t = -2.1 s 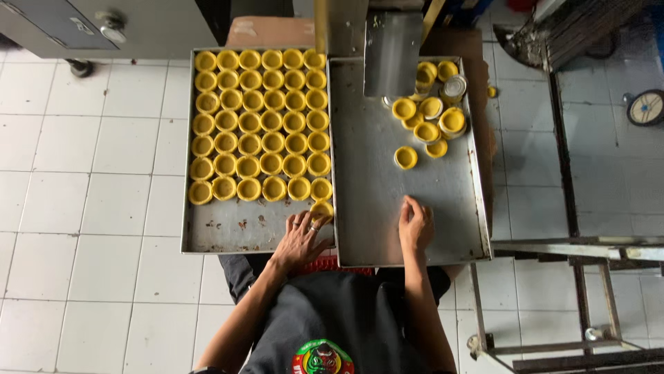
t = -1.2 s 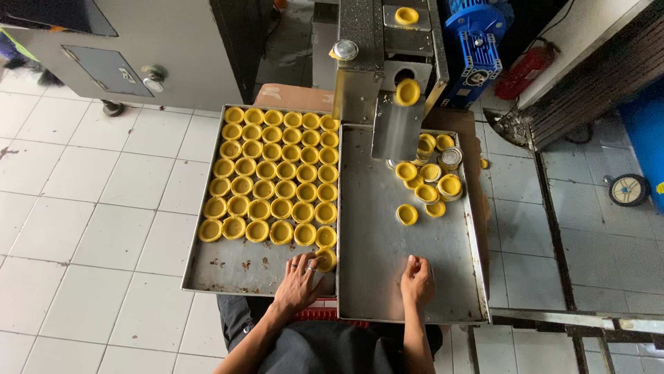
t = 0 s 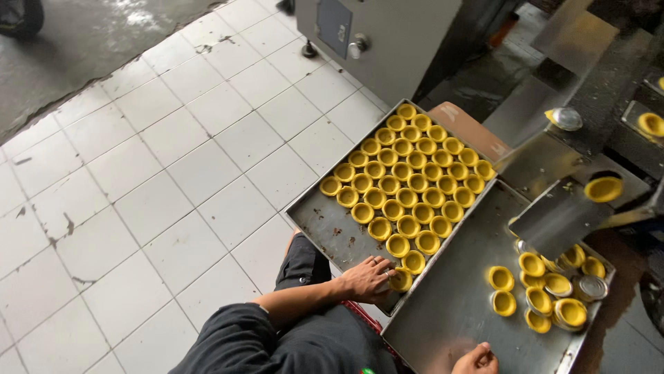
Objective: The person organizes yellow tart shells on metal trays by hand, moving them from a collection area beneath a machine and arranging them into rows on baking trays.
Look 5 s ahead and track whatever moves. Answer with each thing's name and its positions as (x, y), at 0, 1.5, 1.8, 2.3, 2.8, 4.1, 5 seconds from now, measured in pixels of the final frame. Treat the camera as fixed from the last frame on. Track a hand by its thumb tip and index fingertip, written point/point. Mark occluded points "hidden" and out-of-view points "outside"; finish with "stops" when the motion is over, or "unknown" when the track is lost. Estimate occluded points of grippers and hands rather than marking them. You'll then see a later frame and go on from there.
yellow tart shell: (503, 303) (503, 303) (500, 307) (411, 286) (339, 234) (341, 240) (333, 234)
yellow tart shell: (537, 320) (527, 330) (533, 332) (541, 343) hidden hidden (353, 248)
yellow tart shell: hidden hidden hidden hidden hidden (482, 316) (431, 290)
left hand: (393, 296)/(397, 279) (395, 296)/(401, 288) (396, 297)/(401, 288) (418, 298)/(418, 287) (347, 243)/(346, 230) (343, 257)/(347, 237) (343, 273)/(348, 255)
right hand: (494, 344)/(482, 350) (516, 333)/(551, 347) (498, 301)/(520, 307) (432, 300)/(439, 291) (518, 323)/(552, 330) (529, 290)/(541, 291) (430, 294)/(441, 294)

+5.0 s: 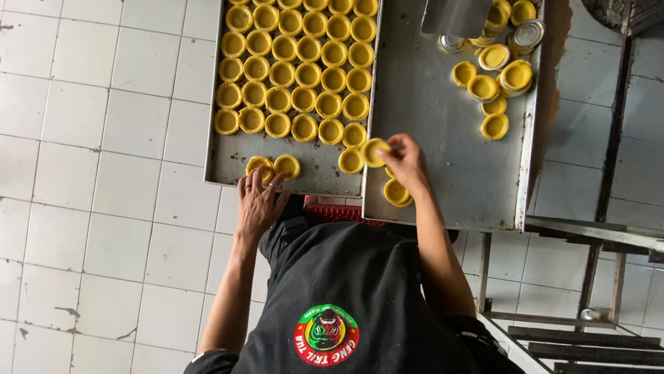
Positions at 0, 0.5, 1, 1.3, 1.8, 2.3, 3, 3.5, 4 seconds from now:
yellow tart shell: (259, 168) (222, 168) stops
yellow tart shell: (286, 166) (250, 167) stops
yellow tart shell: (376, 152) (297, 174) (290, 170) (284, 169) (278, 157) (286, 171) (288, 177) stops
yellow tart shell: (394, 169) (403, 171) (320, 178) (320, 178) (320, 178) hidden hidden hidden hidden
yellow tart shell: hidden (399, 93) (399, 93) (415, 110) (300, 169) (325, 180) stops
left hand: (291, 198)/(283, 180) (257, 186)/(240, 167) (292, 195)/(285, 185) (285, 177)/(273, 165) (273, 162)/(262, 152) (311, 181)/(304, 162) (447, 86)/(446, 56) (424, 134)/(426, 119) (446, 151)/(448, 139)
right hand: (377, 156)/(388, 147) (403, 170)/(414, 165) (397, 132)/(404, 128) (426, 112)/(443, 115) (321, 155)/(330, 138) (497, 72)/(487, 63) (447, 104)/(479, 102) (449, 128)/(468, 113) (463, 81)/(476, 53)

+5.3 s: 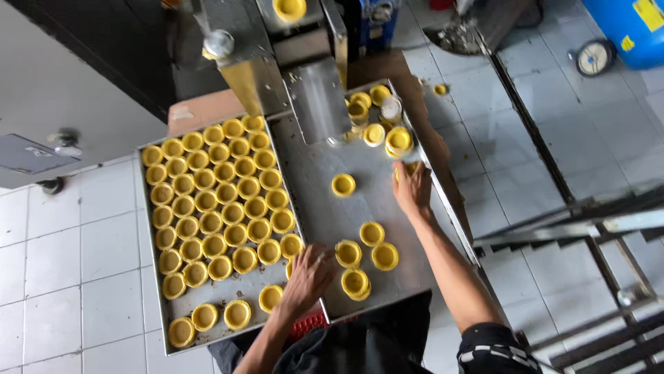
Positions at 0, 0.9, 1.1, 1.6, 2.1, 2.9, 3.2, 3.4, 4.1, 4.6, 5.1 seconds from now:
yellow tart shell: (182, 332) (182, 332) (182, 332) (182, 332) (182, 332) (182, 332) (182, 332) (182, 332) (184, 326) (193, 302) (185, 306)
yellow tart shell: (204, 317) (204, 317) (204, 317) (204, 317) (204, 317) (204, 317) (204, 317) (204, 317) (207, 310) (219, 293) (210, 295)
yellow tart shell: (238, 314) (238, 314) (238, 314) (238, 314) (238, 314) (229, 314) (241, 296) (246, 283) stops
yellow tart shell: (272, 298) (279, 297) (277, 296) (281, 297) (273, 298) (261, 300) (266, 286) (265, 277) stops
yellow tart shell: hidden hidden hidden hidden hidden (340, 230) (341, 229) (334, 238) (278, 303) stops
yellow tart shell: hidden hidden hidden hidden hidden hidden (312, 189) (312, 189) (312, 189) (312, 189) (318, 208)
yellow tart shell: hidden hidden hidden hidden hidden (313, 211) (313, 211) (313, 211) (313, 211) (334, 228) (329, 231)
left hand: (333, 274)/(334, 260) (294, 296)/(293, 278) (288, 294)/(288, 277) (293, 296)/(291, 278) (357, 204)/(353, 180) (263, 333)/(249, 315) (283, 314)/(265, 292) (283, 303)/(264, 280) (229, 327)/(210, 315) (251, 314)/(230, 299) (319, 334)/(307, 301)
right hand: (396, 178)/(397, 171) (355, 147)/(363, 113) (367, 140)/(369, 111) (358, 93)/(376, 65) (381, 229)/(397, 207) (351, 226)/(356, 215) (346, 229)/(354, 220) (341, 236)/(346, 228) (292, 273)/(293, 263) (329, 202)/(338, 190) (337, 202)/(339, 187)

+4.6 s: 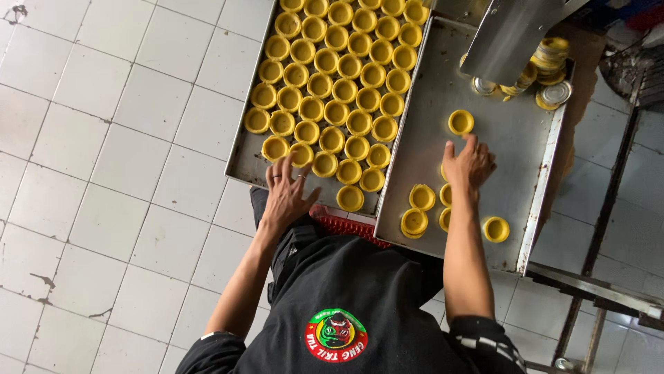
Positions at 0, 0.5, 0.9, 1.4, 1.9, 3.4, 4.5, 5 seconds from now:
yellow tart shell: (461, 123) (445, 142) (442, 144) (333, 185) (332, 191) (338, 193) stops
yellow tart shell: (422, 197) (422, 197) (422, 197) (422, 197) (422, 197) (276, 175) (310, 186) (310, 186)
yellow tart shell: (448, 169) (444, 169) (444, 169) (444, 169) (444, 169) hidden (282, 173) (240, 151)
left hand: (320, 192)/(312, 169) (377, 246)/(382, 214) (365, 241)/(373, 210) (348, 227)/(351, 212) (353, 225)/(352, 207) (290, 204)/(282, 186) (294, 180)/(277, 170) (245, 156)/(230, 141)
right hand: (448, 143)/(466, 137) (453, 147)/(471, 135) (453, 147)/(461, 143) (354, 182)/(359, 170) (375, 173)/(381, 156) (422, 182)/(428, 173) (422, 157)/(442, 150) (429, 171)/(455, 177)

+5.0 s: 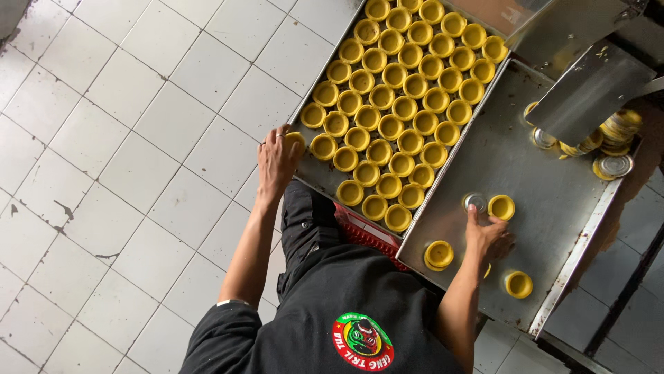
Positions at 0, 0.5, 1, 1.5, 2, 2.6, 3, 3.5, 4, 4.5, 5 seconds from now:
yellow tart shell: (474, 203) (474, 198) (319, 178) (324, 177) stops
yellow tart shell: (501, 208) (501, 208) (501, 208) (494, 218) (491, 219) (507, 233) (499, 239) (418, 195) (287, 160) (298, 167) (307, 168)
yellow tart shell: hidden hidden hidden hidden (496, 186) (496, 186) (496, 186) (496, 186) (500, 188) (493, 193) (505, 218)
yellow tart shell: hidden hidden hidden hidden hidden hidden hidden (511, 168) (511, 168) (511, 168) (504, 194)
left hand: (299, 148)/(289, 130) (313, 166)/(306, 150) (307, 176)/(310, 160) (342, 211)/(336, 183) (334, 209)/(331, 188) (293, 168)/(298, 165) (316, 175)/(309, 173) (377, 188)/(370, 172) (293, 172)/(285, 148) (316, 190)/(307, 174) (333, 204)/(330, 184)
right hand: (471, 209)/(497, 222) (472, 202)/(485, 206) (328, 196)/(332, 179) (504, 189)/(528, 191) (500, 215)/(509, 223) (521, 237)/(529, 242) (513, 245)/(518, 250) (426, 196)/(433, 191) (483, 209)/(506, 196) (495, 183)/(510, 176) (498, 193)/(516, 195)

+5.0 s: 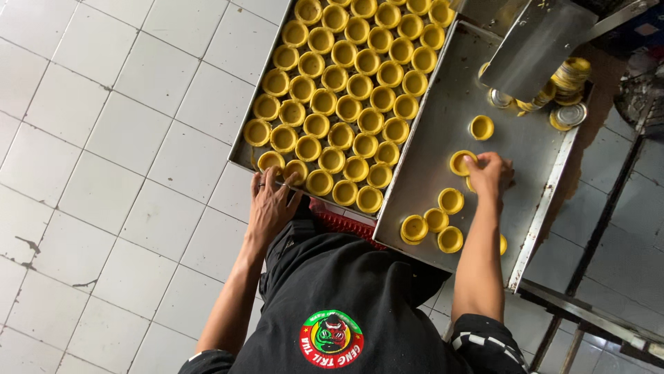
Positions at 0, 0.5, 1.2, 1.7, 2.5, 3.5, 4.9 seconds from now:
yellow tart shell: (463, 163) (510, 180) stops
yellow tart shell: (480, 128) (484, 126) (430, 174) (259, 170) (246, 154) (244, 156) (239, 154)
yellow tart shell: hidden hidden (482, 130) (482, 130) (474, 131) (466, 166) (447, 168)
left hand: (303, 197)/(297, 177) (304, 200)/(300, 180) (386, 200)/(379, 163) (264, 176)/(257, 162) (269, 183)/(252, 160) (240, 172)/(250, 162) (251, 180)/(247, 173)
right hand: (465, 159)/(482, 158) (491, 123)/(504, 126) (430, 176)/(435, 163) (498, 177)/(523, 166) (456, 141)/(469, 119) (447, 168)/(469, 148) (308, 167)/(308, 154)

